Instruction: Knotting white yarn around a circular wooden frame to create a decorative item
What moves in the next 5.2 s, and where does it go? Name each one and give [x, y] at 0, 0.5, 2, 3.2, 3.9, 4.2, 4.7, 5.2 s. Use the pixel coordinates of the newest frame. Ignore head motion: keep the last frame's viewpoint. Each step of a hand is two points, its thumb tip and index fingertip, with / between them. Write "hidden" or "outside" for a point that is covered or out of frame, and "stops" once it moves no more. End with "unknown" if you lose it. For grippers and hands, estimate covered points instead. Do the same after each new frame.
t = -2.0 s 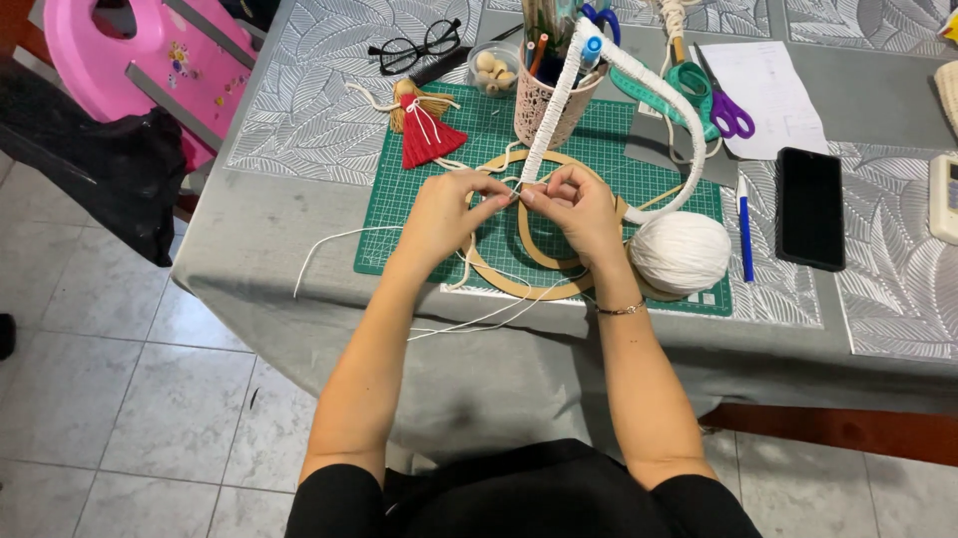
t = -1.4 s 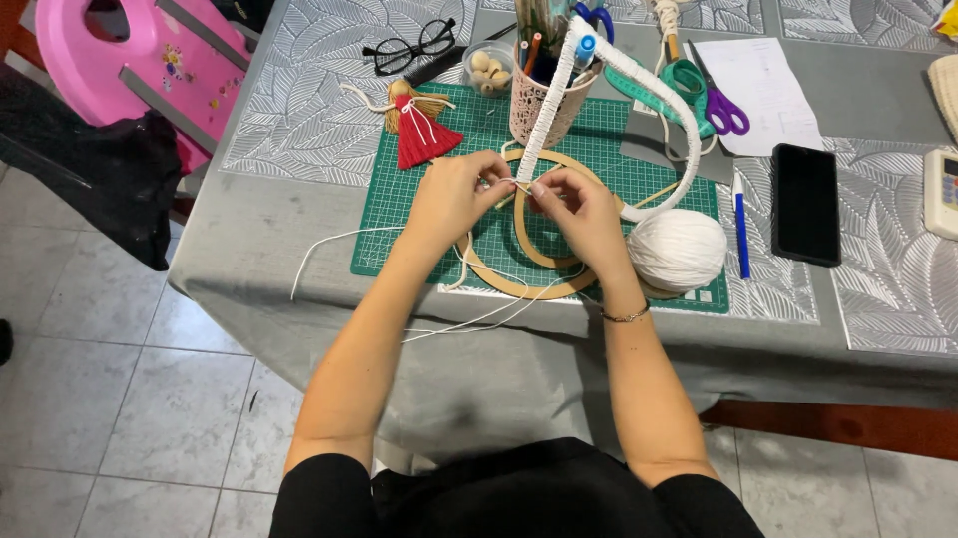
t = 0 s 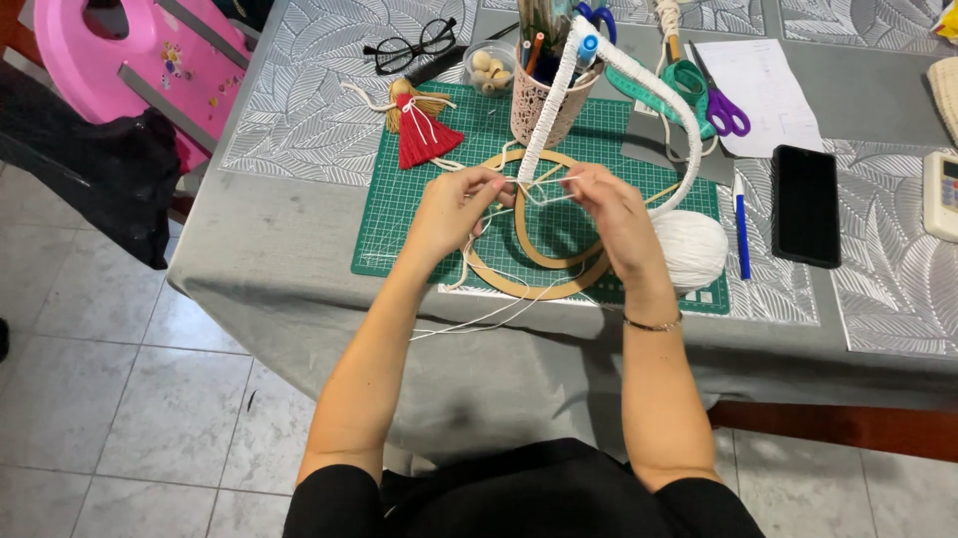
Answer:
white yarn strand: [533, 185] [527, 200] [520, 183] [524, 190] [523, 189] [520, 190] stops
left hand: [499, 183]/[510, 185] [463, 196]/[462, 208] [487, 189]/[492, 190] [524, 203]/[496, 207] [519, 197]/[487, 205] [505, 183]/[492, 198] [508, 188]/[490, 193] [507, 188]/[492, 185]
right hand: [583, 178]/[577, 201] [687, 233]/[683, 237] [539, 190]/[536, 194] [537, 192]/[546, 195] [539, 195]/[535, 212] [532, 203]/[527, 197] [509, 195]/[517, 190] [519, 206]/[531, 194]

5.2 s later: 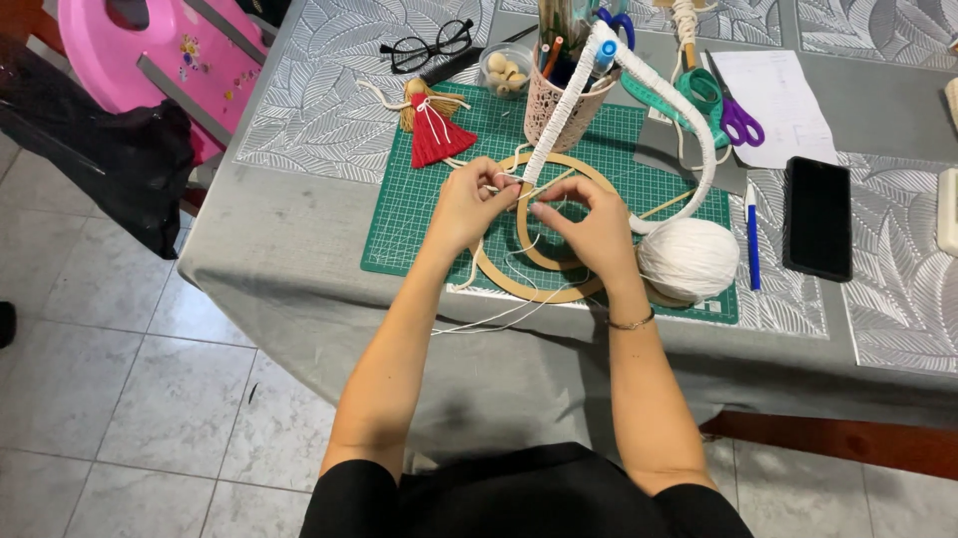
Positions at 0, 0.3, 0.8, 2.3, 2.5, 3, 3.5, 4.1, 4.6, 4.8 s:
left hand: [519, 191]/[505, 188] [515, 192]/[501, 187] [503, 181]/[487, 159] [516, 200]/[519, 201] [509, 195]/[510, 195] [518, 198]/[520, 190] [510, 184]/[510, 184] [552, 229]/[552, 205] [501, 185]/[498, 217] [494, 190]/[490, 217]
right hand: [531, 209]/[543, 198] [558, 172]/[564, 174] [512, 183]/[520, 192] [532, 196]/[541, 186] [573, 195]/[577, 198] [539, 203]/[536, 169] [564, 192]/[564, 193] [548, 195]/[544, 200] [564, 182]/[562, 191] [562, 185]/[564, 192]

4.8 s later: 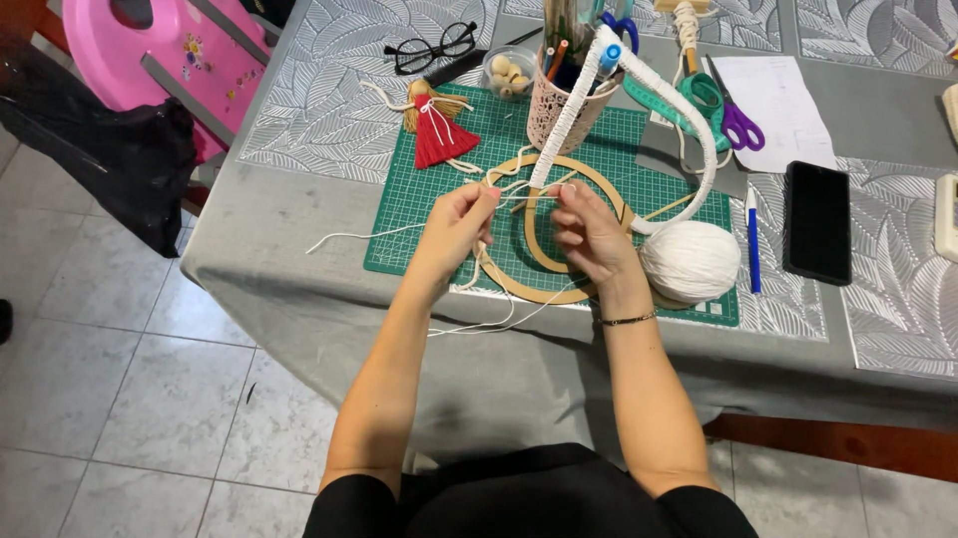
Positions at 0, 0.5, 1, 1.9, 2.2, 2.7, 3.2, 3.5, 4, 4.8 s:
left hand: [497, 192]/[493, 218] [486, 189]/[477, 205] [507, 191]/[514, 195] [517, 209]/[510, 183] [520, 201]/[530, 186] [534, 201]/[534, 187] [533, 198]/[533, 186] [533, 198]/[531, 187] [514, 195]/[514, 196] [518, 197]/[531, 175]
right hand: [563, 187]/[565, 194] [521, 205]/[532, 200] [521, 203]/[531, 206] [541, 199]/[558, 172] [543, 197]/[549, 195] [561, 193]/[550, 192] [537, 200]/[534, 195] [541, 201]/[546, 198] [655, 176]/[635, 192] [549, 209]/[554, 171]

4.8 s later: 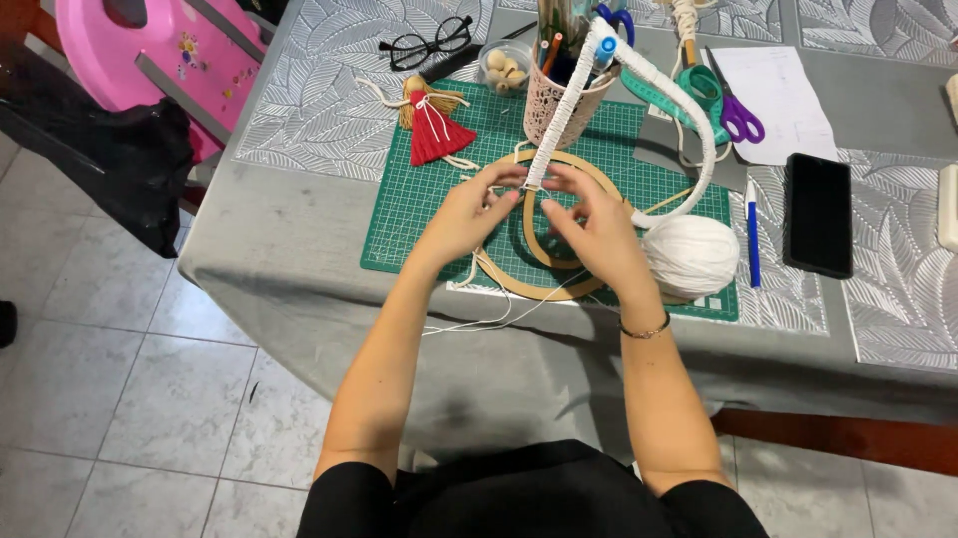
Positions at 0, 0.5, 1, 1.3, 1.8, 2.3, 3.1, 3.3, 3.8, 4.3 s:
left hand: [514, 192]/[526, 170] [518, 189]/[518, 186] [507, 189]/[509, 188] [513, 195]/[513, 199] [518, 180]/[528, 183] [533, 200]/[502, 204] [531, 193]/[509, 199] [516, 181]/[510, 190] [525, 199]/[522, 181] [519, 198]/[516, 191]
right hand: [545, 204]/[550, 166] [553, 190]/[551, 196] [557, 184]/[561, 188] [559, 184]/[566, 173] [522, 227]/[542, 186] [560, 194]/[561, 194] [548, 201]/[543, 200] [533, 199]/[530, 191] [533, 199]/[540, 192] [560, 175]/[562, 163]

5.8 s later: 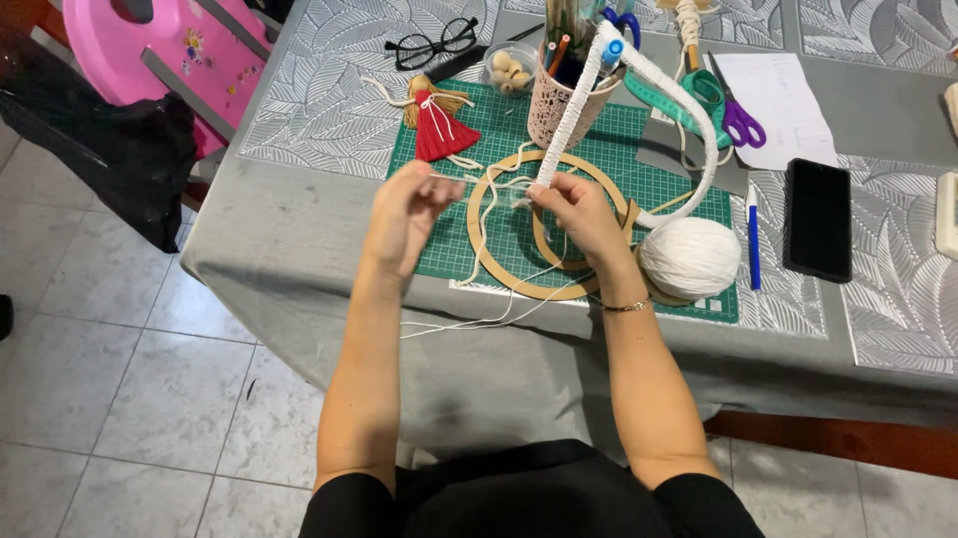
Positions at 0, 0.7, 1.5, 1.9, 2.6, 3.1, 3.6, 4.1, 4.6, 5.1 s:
white yarn strand: [504, 188] [525, 195] [537, 189] [545, 189] [544, 191] [569, 212] [528, 197] stops
left hand: [424, 173]/[422, 193] [511, 196]/[519, 188] [527, 191]/[531, 182] [534, 187]/[533, 184] [522, 193]/[508, 183] [573, 233]/[579, 241] [502, 192]/[492, 212] [529, 189]/[528, 192] [522, 206]/[527, 213] [524, 205]/[506, 195]
right hand: [529, 187]/[525, 188] [545, 199]/[548, 186] [546, 203]/[550, 173] [553, 196]/[559, 187] [567, 195]/[572, 199] [565, 191]/[558, 198] [541, 200]/[558, 198] stops

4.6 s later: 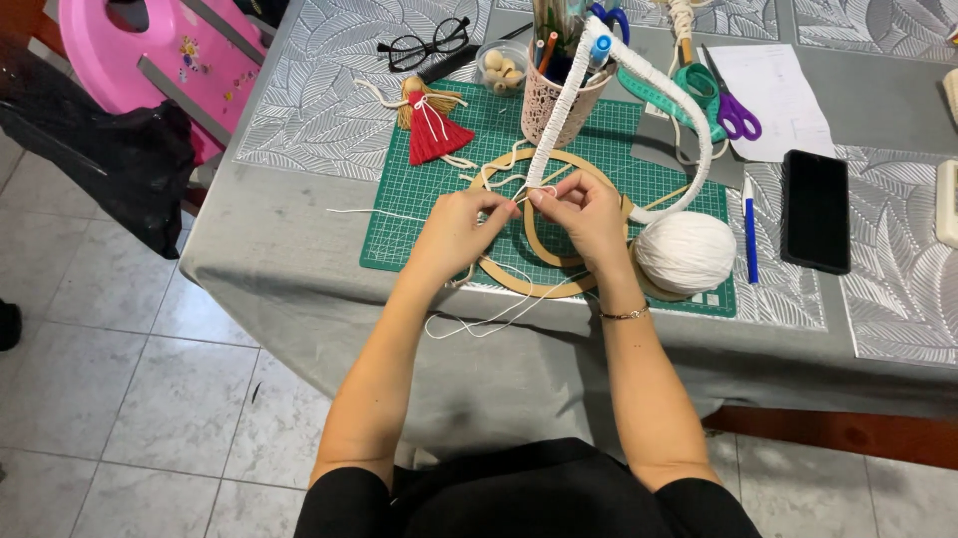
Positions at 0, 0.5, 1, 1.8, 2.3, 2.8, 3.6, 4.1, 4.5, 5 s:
white yarn strand: [521, 196] [520, 191] [520, 194] [525, 189] [534, 189] [536, 192] [547, 188] [538, 195] [529, 187] [524, 189]
left hand: [513, 204]/[519, 211] [517, 203]/[498, 193] [515, 212]/[518, 184] [508, 198]/[523, 179] [530, 196]/[528, 191] [532, 196]/[532, 189] [528, 195]/[523, 189] [529, 194]/[525, 189] [501, 185]/[502, 184] [514, 192]/[521, 171]
right hand: [532, 194]/[552, 193] [533, 195]/[551, 193] [532, 195]/[550, 194] [533, 198]/[554, 195] [538, 195]/[560, 182] [545, 196]/[541, 187] [634, 162]/[607, 190] [583, 193]/[588, 161] [559, 190]/[559, 181] [531, 204]/[533, 167]

